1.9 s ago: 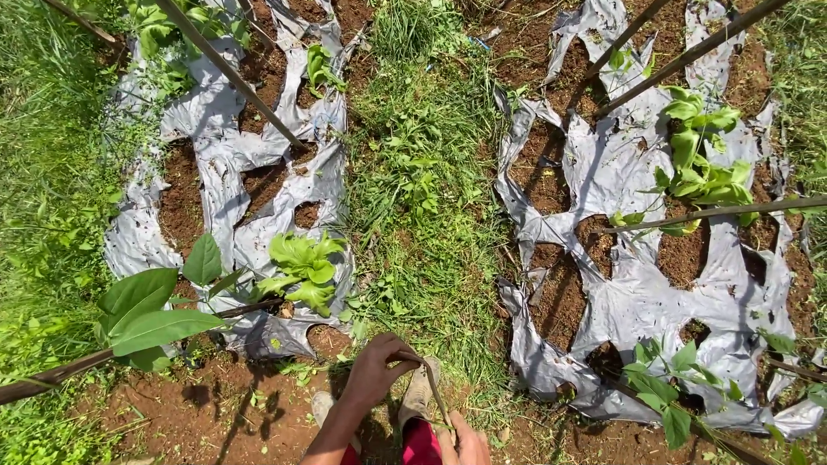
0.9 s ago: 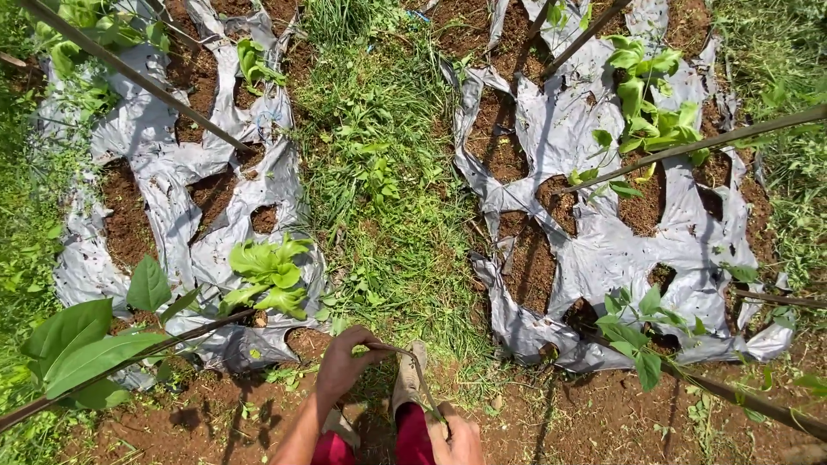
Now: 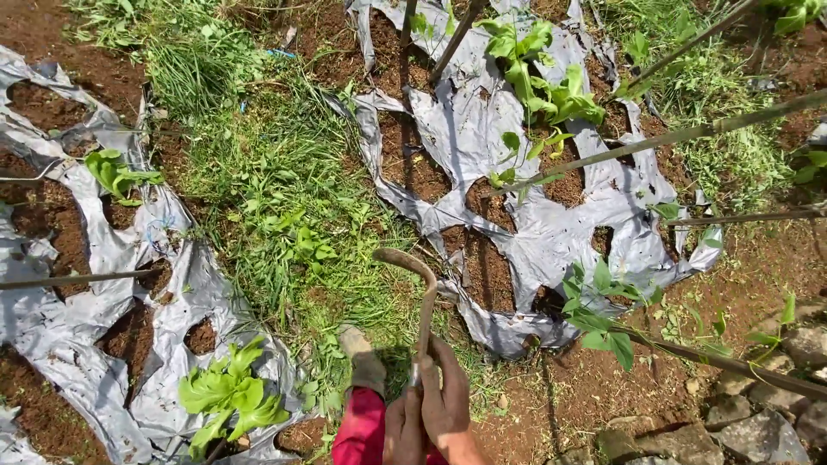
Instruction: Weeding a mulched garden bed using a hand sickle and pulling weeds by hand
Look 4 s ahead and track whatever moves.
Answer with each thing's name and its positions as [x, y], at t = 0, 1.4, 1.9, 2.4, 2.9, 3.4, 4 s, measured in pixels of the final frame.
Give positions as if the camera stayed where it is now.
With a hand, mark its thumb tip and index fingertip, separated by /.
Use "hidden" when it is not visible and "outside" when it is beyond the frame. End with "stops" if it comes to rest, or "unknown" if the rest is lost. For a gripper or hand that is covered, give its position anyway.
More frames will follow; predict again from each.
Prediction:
hand sickle with wooden handle: [424, 329] [392, 283] [425, 281] [446, 265] [466, 255] [456, 258] [451, 254]
left hand: [418, 388]/[429, 392] [400, 330]/[401, 335] [429, 327]/[431, 349] [452, 312]/[451, 329] [472, 300]/[470, 309] [462, 305]/[458, 315] [457, 301]/[456, 317]
right hand: [430, 348]/[424, 328] [527, 130]/[525, 132] [571, 177]/[571, 174] [616, 137]/[615, 131] [634, 107]/[624, 101] [610, 102]/[593, 104] [624, 123]/[607, 128]

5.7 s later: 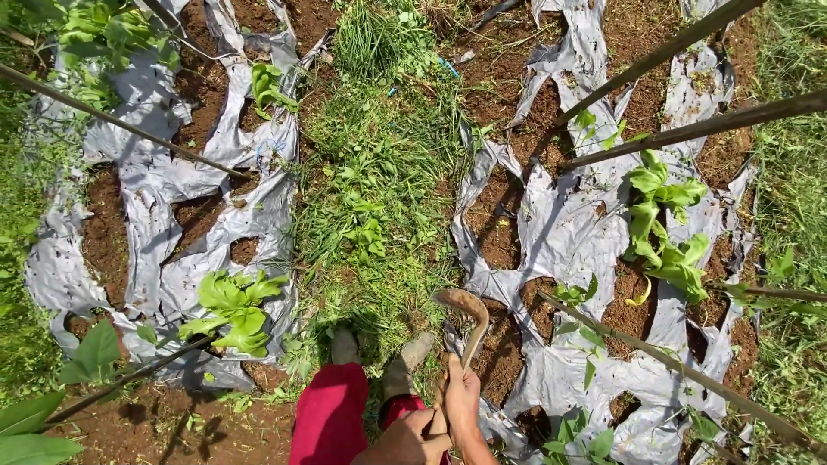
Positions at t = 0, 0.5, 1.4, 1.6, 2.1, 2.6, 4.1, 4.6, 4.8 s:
hand sickle with wooden handle: [468, 351] [453, 334] [379, 98] [359, 51] outside outside outside outside outside
left hand: [450, 464]/[430, 458] [407, 358]/[397, 360] [353, 75]/[329, 37] [329, 17]/[317, 0] outside outside outside outside outside
right hand: [455, 359]/[447, 379] [440, 344]/[439, 371] [372, 121]/[371, 143] [354, 74]/[355, 101] [384, 8]/[387, 37] outside outside outside outside

